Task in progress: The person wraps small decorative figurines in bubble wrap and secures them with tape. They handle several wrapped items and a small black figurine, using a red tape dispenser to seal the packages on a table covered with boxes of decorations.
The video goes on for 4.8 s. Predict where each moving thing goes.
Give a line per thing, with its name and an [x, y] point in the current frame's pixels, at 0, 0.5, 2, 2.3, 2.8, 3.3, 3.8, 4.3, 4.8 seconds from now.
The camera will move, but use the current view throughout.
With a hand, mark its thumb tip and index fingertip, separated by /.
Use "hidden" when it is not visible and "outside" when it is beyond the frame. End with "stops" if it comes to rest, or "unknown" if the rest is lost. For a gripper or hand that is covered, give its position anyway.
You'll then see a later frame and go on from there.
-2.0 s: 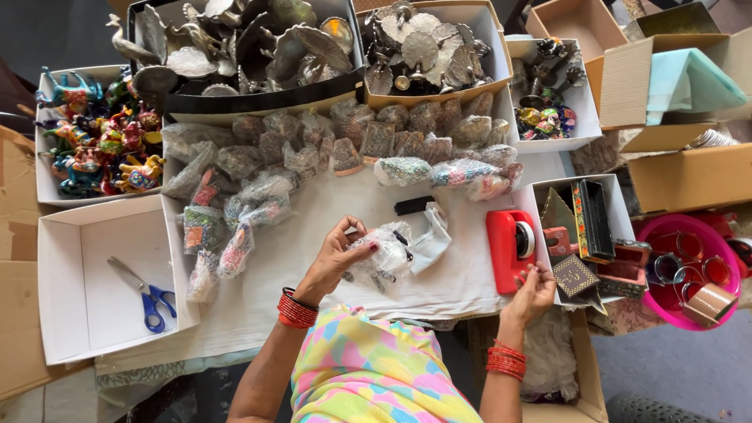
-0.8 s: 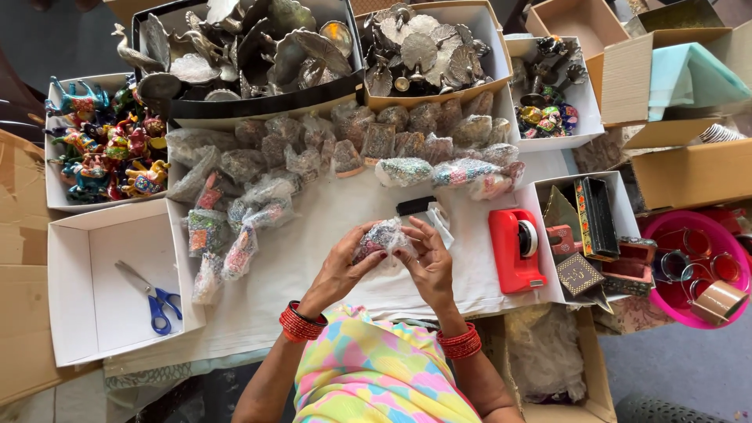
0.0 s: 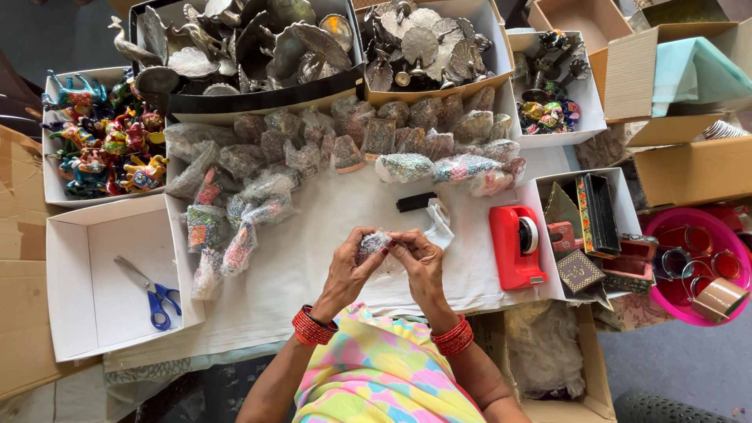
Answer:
bubble-wrapped colorful figurine: [376, 247] [379, 248] [389, 248] [387, 239] [393, 236] stops
strip of clear tape: hidden hidden hidden hidden hidden hidden [538, 269] [534, 285] [544, 273]
left hand: [384, 251]/[377, 236] [384, 252]/[380, 237] [385, 261]/[369, 262] [382, 249]/[366, 240] [385, 238]/[374, 228] [385, 235]/[375, 232] stops
right hand: [393, 246]/[392, 236] [398, 244]/[394, 237] [413, 258]/[421, 232] [458, 238]/[467, 220] [535, 276]/[547, 274] [538, 271]/[542, 268] [543, 283]/[548, 281] [531, 289]/[528, 292] [554, 296]/[549, 295]

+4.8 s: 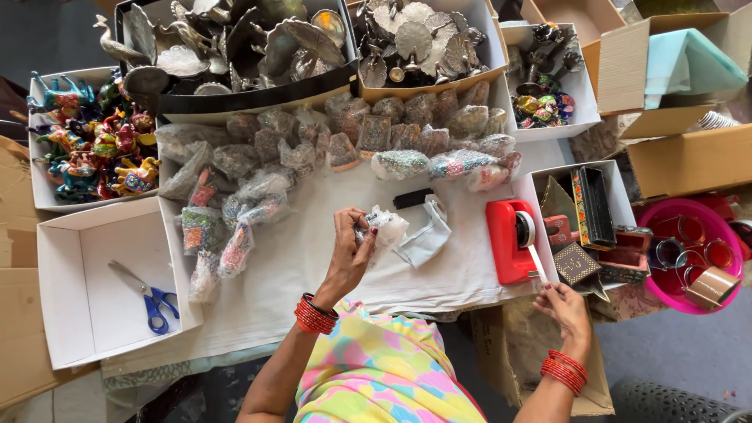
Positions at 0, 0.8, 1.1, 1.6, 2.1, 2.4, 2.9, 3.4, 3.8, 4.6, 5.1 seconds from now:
bubble-wrapped colorful figurine: [384, 228] [383, 226] [393, 228] [389, 226] [391, 228] [383, 228] [392, 226] [360, 226] [370, 221] [364, 217] [317, 181]
left hand: [374, 229]/[365, 227] [373, 231]/[363, 226] [386, 233]/[377, 227] [380, 235]/[373, 226] [389, 248]/[382, 232] [387, 253]/[386, 250] [384, 250]/[381, 239] [345, 225]/[336, 215] [339, 229]/[329, 205] [353, 224]/[351, 199] [312, 193]/[302, 181]
right hand: [547, 286]/[542, 285] [502, 299]/[498, 297] [467, 257]/[463, 259] [392, 238]/[385, 233] [396, 236]/[397, 243] [396, 238]/[401, 235] [394, 238]/[391, 231] [351, 268]/[389, 230] [379, 237]/[377, 210] [391, 201]/[375, 198] [388, 296]/[381, 262]

